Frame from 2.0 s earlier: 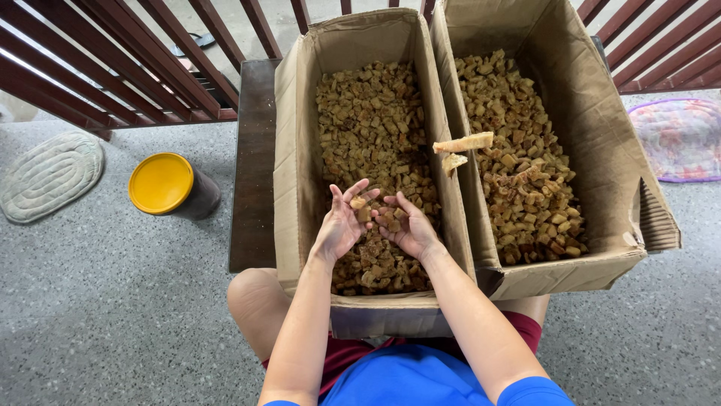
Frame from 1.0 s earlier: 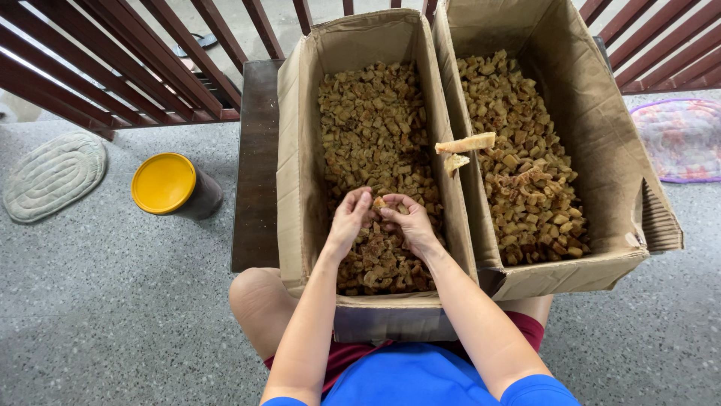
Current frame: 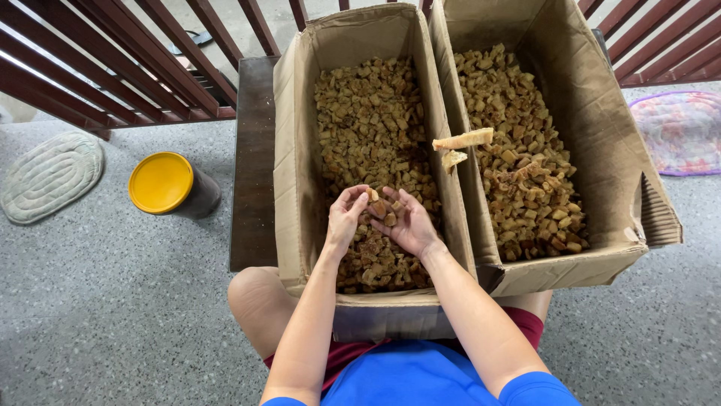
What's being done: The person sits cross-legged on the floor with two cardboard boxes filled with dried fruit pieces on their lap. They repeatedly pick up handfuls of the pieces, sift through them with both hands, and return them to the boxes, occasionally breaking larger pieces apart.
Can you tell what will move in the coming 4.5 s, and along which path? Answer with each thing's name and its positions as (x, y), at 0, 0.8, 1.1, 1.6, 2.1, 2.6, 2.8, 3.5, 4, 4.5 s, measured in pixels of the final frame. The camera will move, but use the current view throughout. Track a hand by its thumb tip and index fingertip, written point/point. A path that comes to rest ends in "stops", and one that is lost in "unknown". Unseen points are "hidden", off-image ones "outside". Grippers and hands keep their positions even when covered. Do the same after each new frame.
handful of golden dried fruit pieces: (384, 209) (387, 216) (420, 207) (417, 205) (394, 210) (396, 216) (395, 212) (398, 207) (385, 215) (386, 213)
left hand: (365, 194)/(368, 187) (379, 208)/(387, 185) (333, 187)/(335, 179) (385, 210)/(384, 196) (384, 195)/(380, 188) (395, 187)/(389, 184) (379, 193)/(389, 180) (392, 214)/(391, 201) (377, 203)/(381, 185) (360, 198)/(367, 191)
right hand: (404, 192)/(385, 192) (405, 190)/(376, 199) (433, 188)/(426, 190) (437, 185)/(425, 186) (420, 181)/(392, 180) (412, 184)/(383, 189) (412, 186)/(386, 182) (413, 186)/(391, 179) (391, 192)/(379, 191) (400, 189)/(382, 191)

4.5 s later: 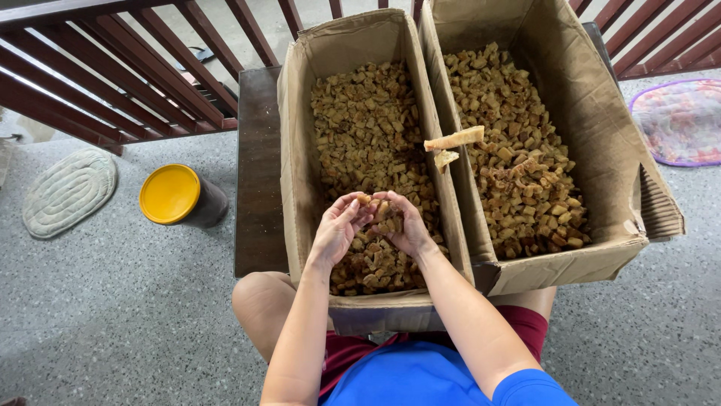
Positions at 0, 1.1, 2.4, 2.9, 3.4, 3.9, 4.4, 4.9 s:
handful of golden dried fruit pieces: (381, 215) (390, 213) (390, 207) (390, 212) (392, 212) (400, 202) (404, 204) (396, 206)
left hand: (354, 202)/(362, 195) (383, 218)/(386, 193) (342, 197)/(367, 208) (378, 220)/(388, 192) (393, 180)/(391, 183) (348, 190)/(344, 185) (377, 229)/(378, 211) (354, 217)/(354, 212)
right hand: (393, 191)/(376, 194) (399, 193)/(380, 190) (412, 183)/(387, 184) (407, 187)/(379, 188) (409, 185)/(377, 186) (417, 181)/(396, 176) (426, 184)/(406, 178) (415, 184)/(397, 179)

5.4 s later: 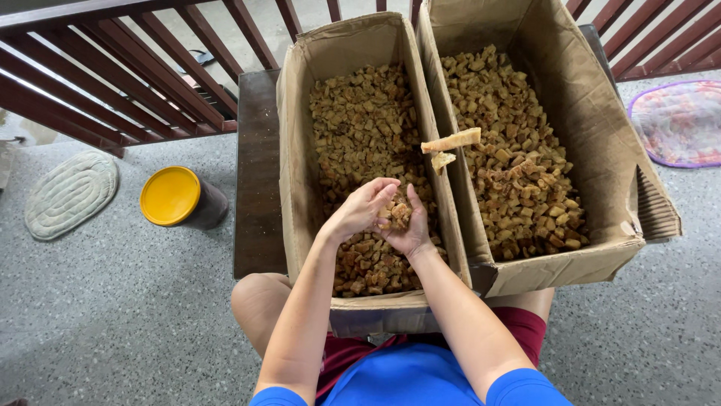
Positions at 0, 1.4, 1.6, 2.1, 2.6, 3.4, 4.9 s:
handful of golden dried fruit pieces: (395, 211) (409, 204) (405, 203) (403, 210) (400, 207) (447, 185) hidden
left hand: (392, 188)/(397, 187) (362, 224)/(360, 213) (352, 239)/(351, 233) (399, 188)/(404, 181) (377, 191)/(388, 181) (425, 172)/(433, 165) (379, 204)/(360, 181)
right hand: (411, 180)/(383, 185) (430, 189)/(418, 182) (428, 189)/(412, 179) (421, 185)/(399, 182) (420, 187)/(403, 180) (473, 170)/(453, 154) (444, 167)/(446, 165)

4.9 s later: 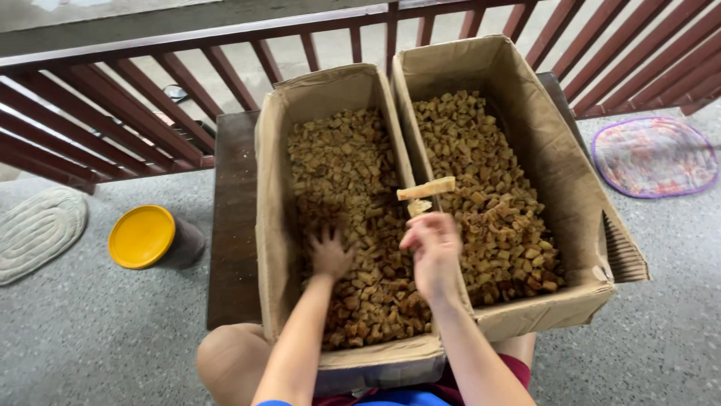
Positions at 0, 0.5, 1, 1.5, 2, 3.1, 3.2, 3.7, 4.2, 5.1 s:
handful of golden dried fruit pieces: hidden hidden hidden (342, 267) (357, 259) stops
left hand: (360, 249)/(340, 226) (350, 278)/(339, 260) (345, 282)/(351, 257) (324, 257)/(333, 251) (314, 253)/(321, 239) (323, 255)/(341, 237) (335, 258)/(356, 243) (324, 256)/(338, 237) (328, 259)/(327, 242) (342, 257)/(352, 232)
right hand: (417, 225)/(419, 223) (357, 248)/(371, 224) (367, 289)/(362, 258) (354, 267)/(351, 263) (387, 239)/(366, 230) (382, 239)/(365, 235) (378, 242)/(359, 241) (369, 243)/(355, 240) (390, 234)/(361, 235) (373, 238)/(354, 243)

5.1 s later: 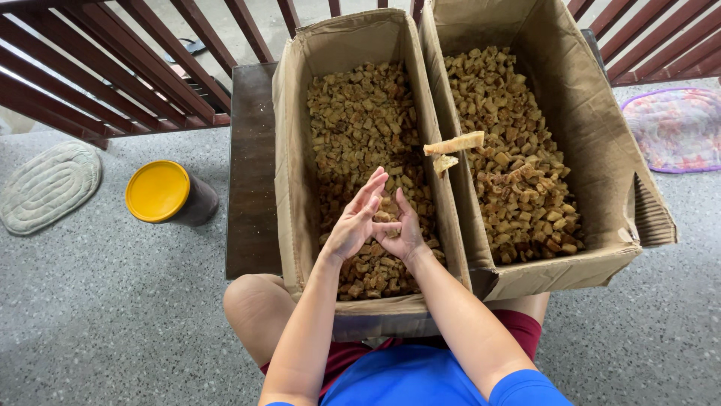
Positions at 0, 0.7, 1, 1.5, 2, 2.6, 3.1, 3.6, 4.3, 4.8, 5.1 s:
handful of golden dried fruit pieces: (386, 211) (392, 206) (375, 214) (373, 219) (372, 224) (380, 219) (375, 222) (370, 223) (385, 211) (390, 218) (387, 212)
left hand: (375, 199)/(385, 177) (376, 217)/(377, 198) (358, 208)/(354, 190) (366, 208)/(364, 200) (361, 206)/(363, 209) (370, 209)/(365, 195) (363, 206)/(362, 203) (355, 209)/(361, 212) (347, 200)/(351, 195) (381, 195)/(389, 180) (360, 184)/(364, 170)
right hand: (402, 187)/(382, 192) (408, 188)/(401, 187) (384, 196)/(372, 199) (374, 205)/(366, 207) (371, 210)/(365, 214) (383, 197)/(374, 209) (372, 207)/(367, 207) (366, 212)/(363, 212) (403, 192)/(389, 188) (413, 188)/(381, 191) (407, 188)/(380, 187)

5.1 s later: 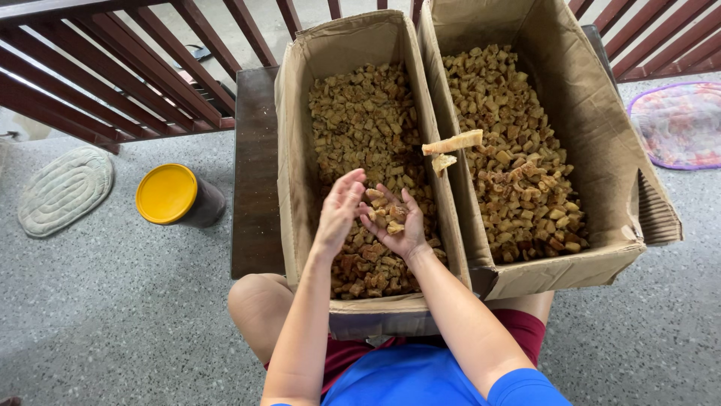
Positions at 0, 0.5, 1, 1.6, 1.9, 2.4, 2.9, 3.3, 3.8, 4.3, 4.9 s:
handful of golden dried fruit pieces: (386, 212) (401, 202) (401, 203) (396, 211) (395, 211) (401, 203) (396, 208) (394, 216) (397, 213) stops
left hand: (358, 184)/(363, 171) (356, 199)/(340, 182) (365, 248)/(353, 231) (391, 196)/(395, 188) (380, 177)/(385, 169) (392, 254)/(380, 228) (346, 237)/(348, 224) (382, 204)/(398, 185) (394, 197)/(406, 173) (384, 208)/(387, 201) (419, 236)/(389, 203)
right hand: (405, 188)/(379, 187) (417, 182)/(404, 186) (427, 183)/(405, 179) (416, 186)/(389, 186) (412, 187)/(394, 183) (423, 183)/(404, 179) (413, 186)/(398, 182) (407, 187)/(376, 187) (410, 190)/(385, 185) (405, 189)/(386, 181) (404, 192)/(386, 188)

